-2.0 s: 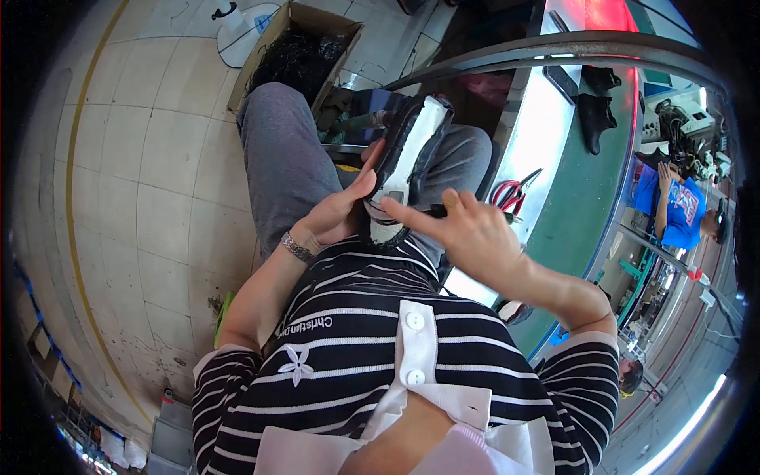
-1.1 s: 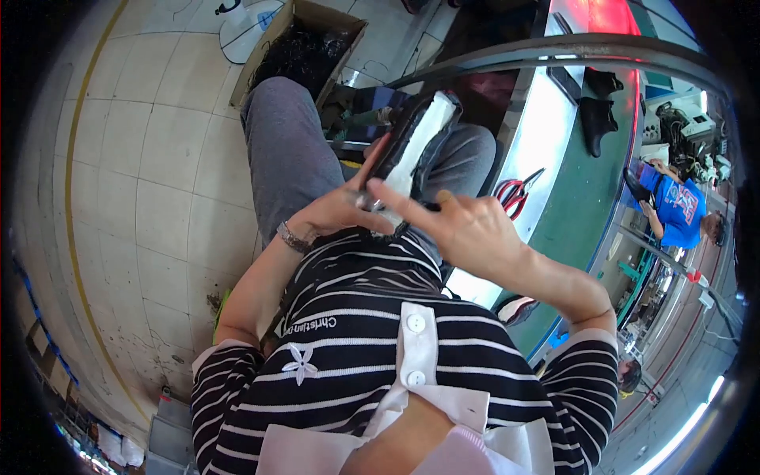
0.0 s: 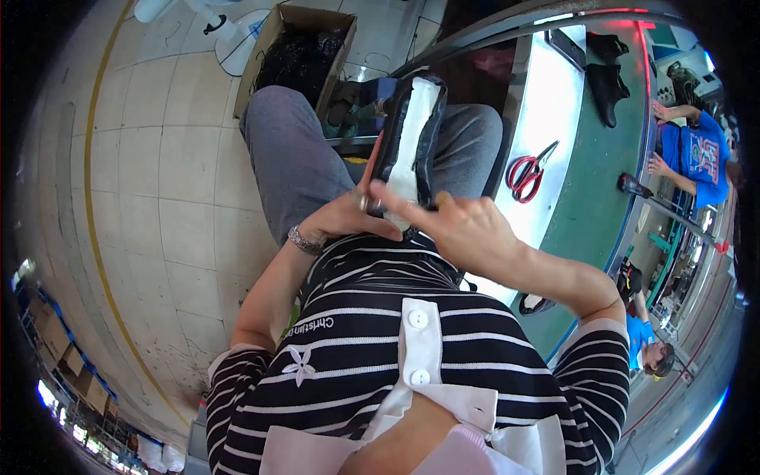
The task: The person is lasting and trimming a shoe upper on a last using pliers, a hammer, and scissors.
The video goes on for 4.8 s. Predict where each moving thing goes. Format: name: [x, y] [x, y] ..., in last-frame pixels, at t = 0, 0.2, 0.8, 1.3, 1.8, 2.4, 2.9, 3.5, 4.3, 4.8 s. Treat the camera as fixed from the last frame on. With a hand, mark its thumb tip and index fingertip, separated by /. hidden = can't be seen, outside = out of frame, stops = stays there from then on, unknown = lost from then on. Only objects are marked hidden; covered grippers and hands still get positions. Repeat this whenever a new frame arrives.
black ankle boot on a last (first): [407, 152] [407, 152] [363, 140] [520, 189] [563, 251] [557, 266] stops
black ankle boot on a last (second): [607, 91] [607, 91] [607, 91] [607, 91] [607, 91] [605, 106] [608, 135] [448, 156] [392, 153] [406, 159]
green-handled lasting pliers: [406, 210] [411, 197] [505, 225] [508, 237] [508, 237] [508, 237] [508, 237] [503, 228] [493, 215] [464, 143]
left hand: [386, 237]/[388, 152] [394, 235]/[391, 153] [319, 150]/[332, 166] [490, 182]/[462, 178] [464, 212]/[440, 213] [452, 200]/[429, 215] [476, 194]/[474, 179] [430, 223]/[441, 138] [416, 135]/[391, 120] [426, 92]/[428, 78]
right hand: [434, 221]/[377, 189] [426, 212]/[390, 168] [491, 245]/[517, 229] [513, 218]/[525, 188] [566, 252]/[576, 256] [594, 73]/[604, 74] [636, 145]/[632, 139] [530, 172]/[535, 153] [486, 230]/[483, 213] [466, 148]/[456, 122]

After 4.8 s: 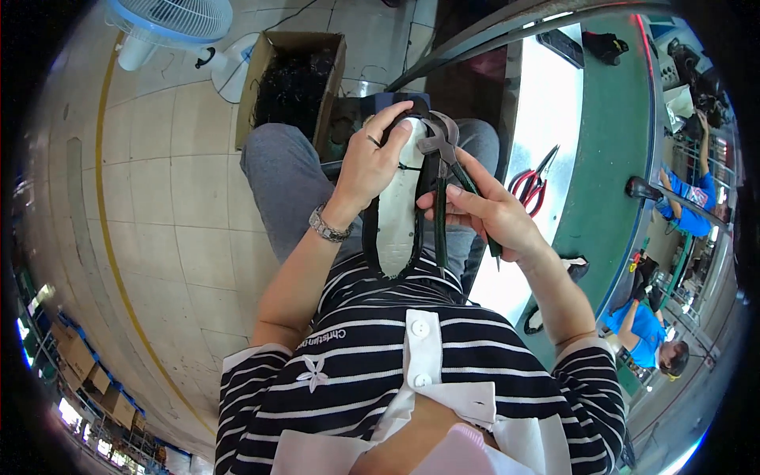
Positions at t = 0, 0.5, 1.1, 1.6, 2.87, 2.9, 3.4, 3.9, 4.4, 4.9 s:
green-handled lasting pliers: [451, 176] [450, 173] [452, 163] [438, 148] [533, 145] stops
red-handled scissors: [532, 184] [532, 184] [532, 184] [532, 184] [533, 178] [533, 178] [498, 248] [442, 253] [507, 234] [533, 237]
left hand: [407, 125]/[410, 107] [406, 129]/[411, 112] [408, 128]/[407, 116] [409, 131]/[409, 109] [408, 115]/[417, 111] [406, 115]/[416, 110] [404, 178]/[398, 142] [391, 160]/[384, 159] [387, 163]/[386, 164] [273, 98]/[253, 81]
right hand: [451, 184]/[442, 151] [443, 191]/[444, 148] [461, 197]/[456, 148] [445, 174]/[447, 120] [524, 164]/[547, 161] [523, 172]/[547, 170] [486, 277]/[476, 243] [452, 253]/[428, 279] [495, 233]/[490, 237] [533, 197]/[550, 193]

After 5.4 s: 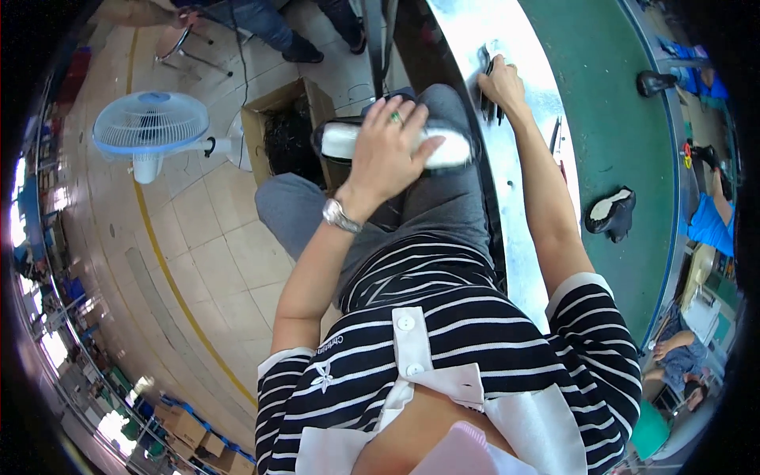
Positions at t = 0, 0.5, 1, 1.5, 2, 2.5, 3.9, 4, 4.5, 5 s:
black ankle boot on a last (second): [394, 145] [382, 101] [392, 118] [399, 119] [390, 118] [393, 115] [380, 121] [385, 115] [385, 117] [367, 133]
green-handled lasting pliers: [489, 85] [490, 113] [448, 121] [443, 116] [418, 96] [432, 56] [384, 93] [391, 115] [364, 108] [365, 110]
left hand: [434, 139]/[423, 110] [374, 54]/[360, 68] [410, 139]/[388, 90] [412, 142]/[398, 94] [415, 129]/[407, 95] [414, 130]/[402, 95] [418, 129]/[406, 114] [418, 129]/[397, 98] [380, 141]/[365, 112] [374, 156]/[316, 102]
right hand: [481, 72]/[501, 61] [488, 130]/[483, 91] [437, 129]/[426, 87] [452, 142]/[442, 97] [444, 106]/[432, 60] [455, 69]/[463, 29] [429, 109]/[416, 54] [439, 117]/[415, 69] [409, 121]/[393, 65] [395, 111]/[367, 70]

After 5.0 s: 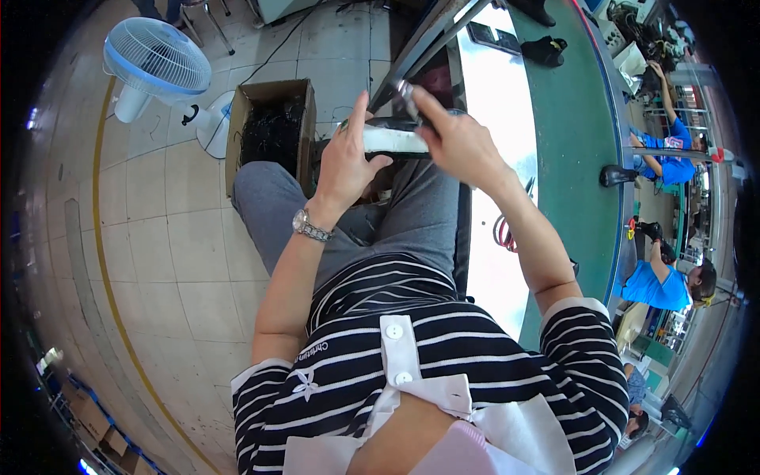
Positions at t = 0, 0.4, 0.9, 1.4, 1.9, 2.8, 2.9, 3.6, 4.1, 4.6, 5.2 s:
black ankle boot on a last (second): [392, 140] [361, 190] [365, 194] [371, 191] [358, 196] [361, 192] [363, 193] [364, 191] [369, 189] [367, 188] [367, 157]
green-handled lasting pliers: [422, 116] [434, 180] [380, 199] [397, 215] [375, 146] [370, 183] [371, 185] [369, 237] [375, 238] [370, 187] [490, 150]
left hand: [386, 164]/[362, 95] [374, 205]/[337, 174] [352, 207]/[342, 209] [356, 176]/[359, 158] [358, 167]/[350, 142] [341, 197]/[357, 175] [344, 200]/[358, 181] [364, 244]/[344, 175] [378, 268]/[353, 183] [366, 251]/[361, 190] [376, 227]/[344, 140]
right hand: [423, 130]/[416, 88] [431, 197]/[427, 158] [413, 220]/[370, 185] [414, 230]/[378, 198] [404, 155]/[369, 127] [393, 201]/[365, 166] [394, 199]/[364, 163] [401, 238]/[342, 217] [404, 240]/[350, 220] [382, 213]/[357, 162] [480, 160]/[495, 138]

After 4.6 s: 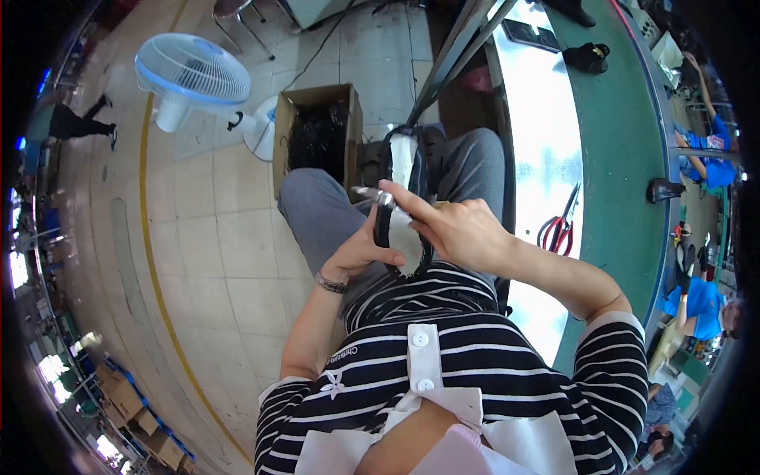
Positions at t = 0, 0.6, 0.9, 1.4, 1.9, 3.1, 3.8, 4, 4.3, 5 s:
black ankle boot on a last (second): [406, 202] [393, 172] [401, 183] [439, 225] [466, 158] [612, 212] stops
black ankle boot on a last (third): [585, 57] [585, 57] [585, 57] [585, 57] [585, 57] [581, 65] [607, 196] [530, 196] [433, 195] [396, 211]
green-handled lasting pliers: [404, 207] [531, 158] [529, 166] [539, 171] [539, 171] [539, 171] [539, 171] [539, 171] [539, 171] [517, 168]
left hand: [406, 263]/[403, 201] [414, 242]/[382, 155] [417, 241]/[376, 140] [431, 254]/[406, 191] [497, 253]/[477, 159] [591, 421]/[653, 339] [526, 249]/[543, 153] [486, 260]/[490, 163] [430, 259]/[408, 172] [397, 187]/[393, 186]
right hand: [420, 228]/[393, 180] [522, 169]/[536, 145] [526, 185]/[535, 161] [494, 181]/[497, 157] [485, 252]/[483, 205] [574, 53]/[585, 54] [633, 140]/[632, 147] [552, 131]/[550, 142] [515, 137]/[521, 124] [511, 177]/[503, 170]

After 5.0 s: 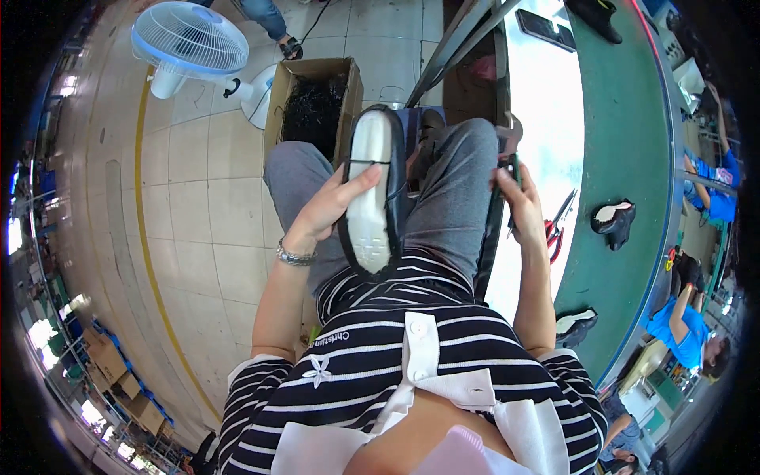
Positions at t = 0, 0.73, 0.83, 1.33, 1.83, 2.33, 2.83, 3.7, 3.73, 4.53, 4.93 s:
black ankle boot on a last (third): [373, 192] [387, 188] [388, 186] [392, 189] [387, 189] [392, 188] [393, 188] [392, 193] [388, 196] [387, 191] [384, 188]
green-handled lasting pliers: [512, 160] [423, 152] [426, 150] [426, 161] [432, 88] [409, 140] [408, 97] [394, 133] [398, 136] [531, 179] [531, 179]
left hand: [377, 167]/[376, 165] [385, 124]/[392, 108] [385, 124]/[390, 108] [388, 129]/[392, 112] [385, 125]/[387, 109] [385, 126]/[389, 109] [378, 128]/[381, 106] [379, 135]/[384, 106] [379, 138]/[384, 108] [391, 118]/[399, 114] [355, 150]/[344, 117]
right hand: [503, 169]/[497, 160] [416, 158]/[423, 130] [418, 161]/[426, 128] [427, 181]/[430, 136] [439, 127]/[430, 58] [421, 164]/[412, 109] [412, 128]/[411, 63] [407, 150]/[396, 106] [409, 154]/[394, 114] [538, 258]/[555, 255] [525, 249]/[522, 246]

